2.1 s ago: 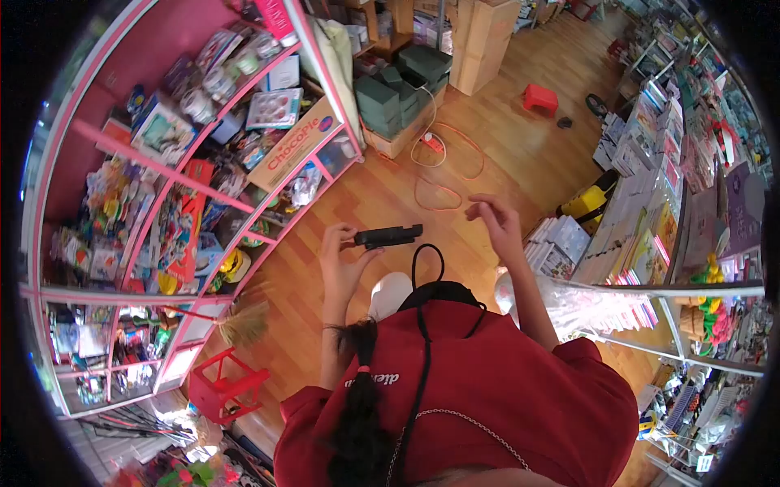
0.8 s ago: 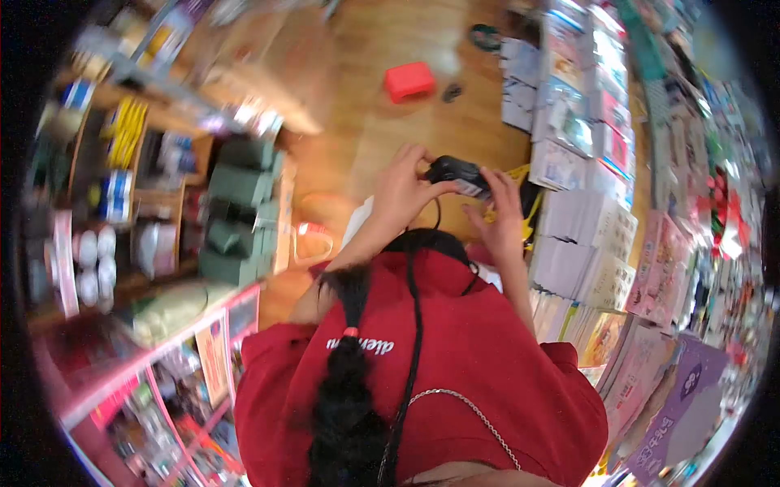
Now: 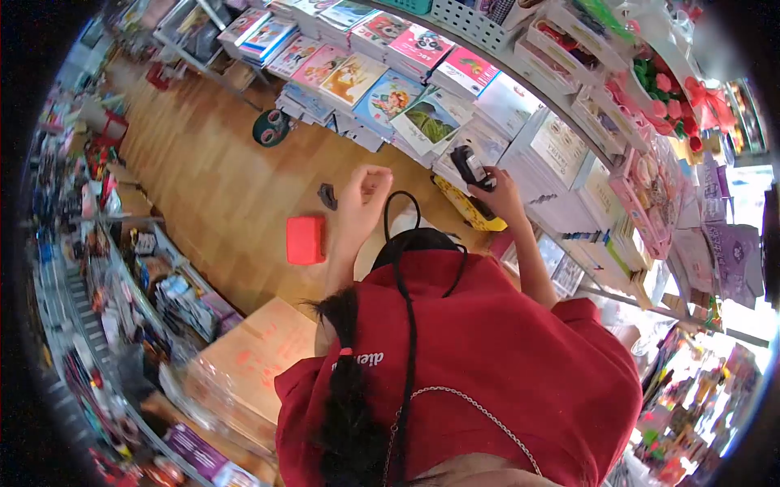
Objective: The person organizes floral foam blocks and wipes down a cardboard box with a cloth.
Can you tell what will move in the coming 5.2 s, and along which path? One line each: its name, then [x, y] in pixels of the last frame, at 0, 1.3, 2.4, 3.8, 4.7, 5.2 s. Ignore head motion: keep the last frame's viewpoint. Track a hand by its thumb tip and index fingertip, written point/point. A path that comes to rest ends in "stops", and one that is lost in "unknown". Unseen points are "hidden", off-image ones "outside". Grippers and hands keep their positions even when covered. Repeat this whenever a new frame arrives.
black handheld device: [472, 169] [492, 264] hidden hidden hidden hidden
smartphone with white charging cable: [393, 435] [393, 435] [393, 435] [434, 412] [431, 380] [431, 381]
left hand: [389, 179]/[386, 175] [482, 338]/[480, 336] [402, 438]/[401, 441] [424, 417]/[438, 418] [424, 383]/[436, 386] [428, 423]/[429, 423]
right hand: [472, 185]/[487, 168] [308, 340]/[303, 334] [382, 361]/[382, 360] [366, 376]/[367, 375] [363, 365]/[364, 369] [352, 398]/[352, 400]

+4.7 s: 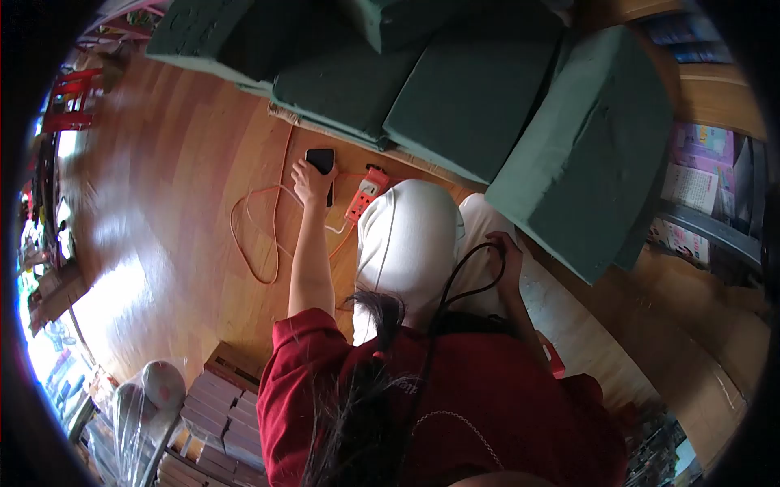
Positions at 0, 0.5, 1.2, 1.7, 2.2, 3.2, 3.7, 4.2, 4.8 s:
green floral foam block: [583, 152] [583, 152] [648, 278] [551, 346] [502, 308] [532, 324] [532, 324] [532, 324] [537, 312]
green floral foam block: [624, 199] [624, 199] [624, 199] [624, 199] [624, 199] [573, 288] [536, 302] [498, 288] [506, 295]
left hand: [335, 168]/[306, 165] [275, 204]/[272, 181] [611, 354]/[608, 249] [530, 373]/[529, 345] [507, 301]/[511, 288] [534, 263]/[539, 243] [517, 271]/[542, 248] [486, 263]/[481, 242] [495, 270]/[499, 243]
right hand: [496, 246]/[494, 237] [583, 299]/[582, 289] [683, 325]/[681, 250] [552, 372]/[577, 351] [507, 320]/[517, 313] [539, 289]/[569, 290] [489, 323]/[515, 308] [492, 343]/[500, 346] [519, 333]/[526, 335]

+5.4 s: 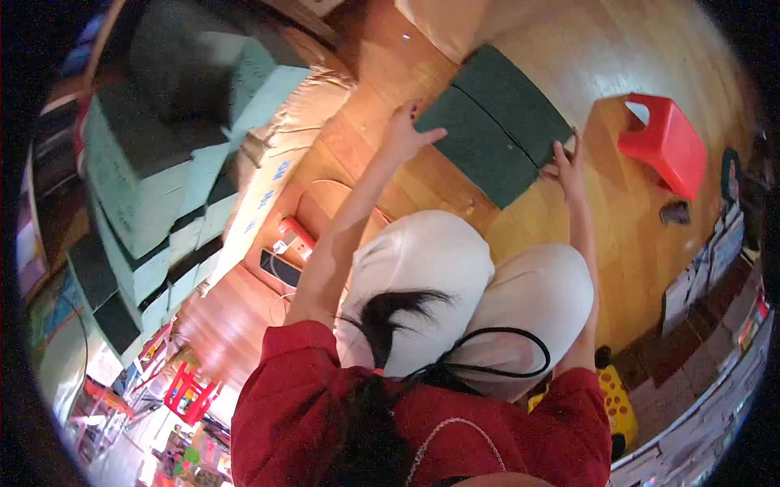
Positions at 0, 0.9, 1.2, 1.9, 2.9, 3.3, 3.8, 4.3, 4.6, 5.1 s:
green floral foam block: [514, 103] [529, 130] [529, 130] [529, 130] hidden hidden hidden hidden hidden hidden
green floral foam block: [478, 146] [475, 170] stops
green floral foam block: [189, 61] [158, 29] [162, 37] [137, 116] [587, 171] [554, 123] [537, 111] [565, 139] stops
green floral foam block: [266, 83] [266, 83] [266, 83] [266, 83] [266, 83] [266, 83] [266, 83] [266, 83] [218, 47] [234, 74]
left hand: [442, 127]/[423, 100] [231, 12]/[161, 35] [232, 8]/[158, 37] [205, 153]/[109, 161] [456, 189]/[551, 168] [487, 104]/[508, 87] [463, 80]/[455, 61] [413, 99]/[387, 60] [302, 63]/[237, 38] [312, 114]/[251, 76]
right hand: [556, 143]/[574, 130] [575, 194]/[561, 150] [512, 164]/[492, 122] [602, 151]/[589, 124] [661, 136]/[650, 103] [592, 155]/[591, 146] [574, 140]/[566, 132] [596, 147]/[611, 132] [420, 99]/[423, 77] [420, 71]/[411, 63]

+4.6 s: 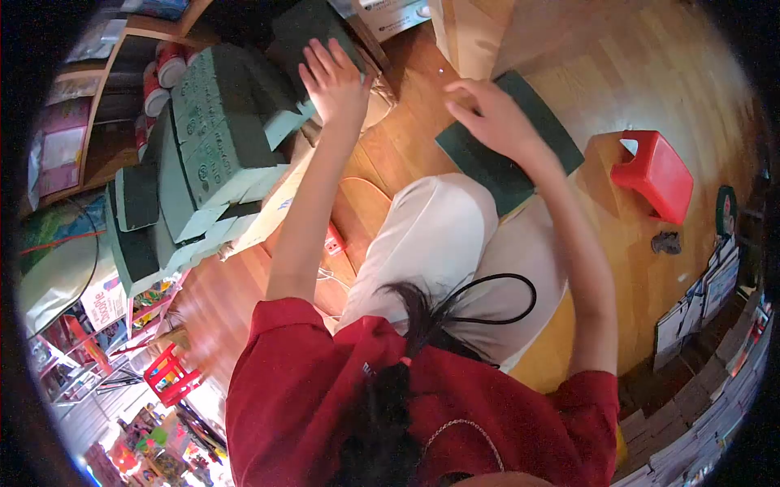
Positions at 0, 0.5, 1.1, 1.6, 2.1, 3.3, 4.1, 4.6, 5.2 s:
green floral foam block: [314, 43] [328, 64] [397, 122] [445, 124] [453, 162] [493, 160] stops
green floral foam block: [225, 122] [225, 122] [225, 122] [225, 122] [225, 122] [225, 122] [230, 133] [508, 156] [544, 127]
left hand: [369, 72]/[331, 41] [373, 108]/[344, 68] [359, 221]/[378, 163] [391, 198]/[397, 151] [384, 186]/[407, 188] [452, 128]/[449, 92] [262, 225]/[230, 230] [394, 161]/[421, 173] [494, 106]/[505, 80]
right hand: [452, 104]/[455, 92] [453, 89]/[447, 85] [510, 52]/[457, 81] [567, 122]/[541, 114] [529, 151]/[533, 142] [529, 215]/[538, 203] [520, 148]/[515, 124] [650, 173]/[592, 125] [606, 156]/[591, 152]

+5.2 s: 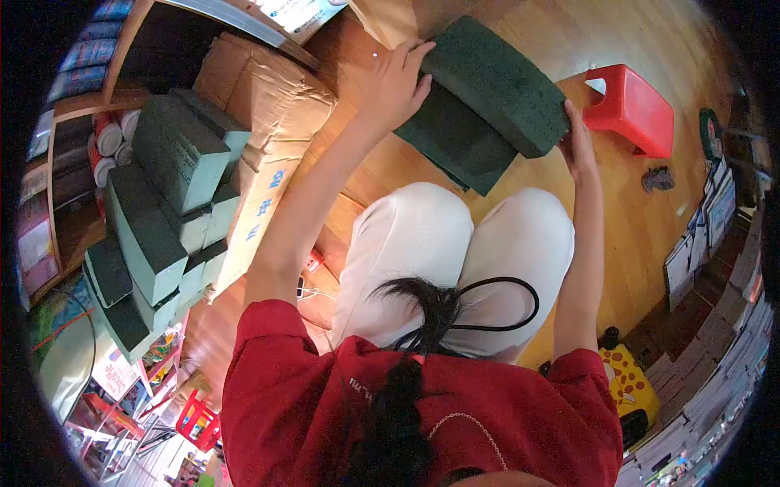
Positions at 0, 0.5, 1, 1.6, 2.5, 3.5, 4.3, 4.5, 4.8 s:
green floral foam block: [180, 149] [180, 149] [175, 152] [181, 145] [433, 139] [438, 148] stops
green floral foam block: [146, 231] [146, 231] [146, 231] [146, 231] [146, 231] [146, 231] [121, 228] [137, 217] [137, 217]
left hand: [429, 77]/[432, 44] [417, 74]/[403, 45] [210, 178]/[168, 165] [203, 189]/[165, 160] [391, 155]/[325, 124] [177, 233]/[118, 239] [112, 286]/[94, 280] [126, 277]/[114, 281] [94, 276]/[79, 288]
right hand: [571, 102]/[555, 101] [585, 103]/[575, 103] [552, 106]/[554, 93] [392, 136]/[379, 121] [510, 164]/[531, 140] [533, 180]/[556, 157] [501, 178]/[514, 145] [483, 181]/[491, 150] [232, 191]/[227, 155]

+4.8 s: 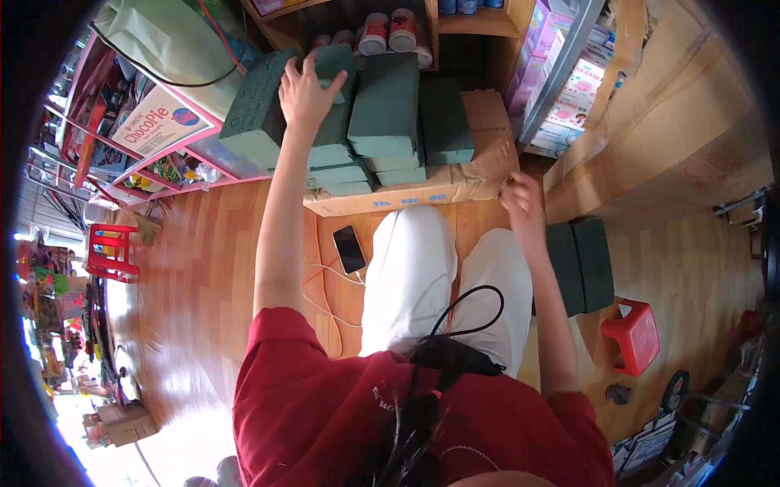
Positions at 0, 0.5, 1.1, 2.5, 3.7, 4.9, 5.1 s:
green floral foam block: [385, 103] [392, 104] [402, 94] [605, 264] [600, 259] stops
left hand: [342, 73]/[314, 54] [344, 78]/[323, 60] [410, 128]/[367, 111] [545, 282]/[549, 275] [451, 152]/[458, 124] [459, 140]/[451, 130] [458, 139]/[454, 130]
right hand: [506, 192]/[514, 176] [397, 124]/[426, 115] [423, 128]/[432, 123] [599, 324]/[626, 279] [564, 291]/[573, 264] [458, 137]/[460, 153] [459, 141]/[458, 153]

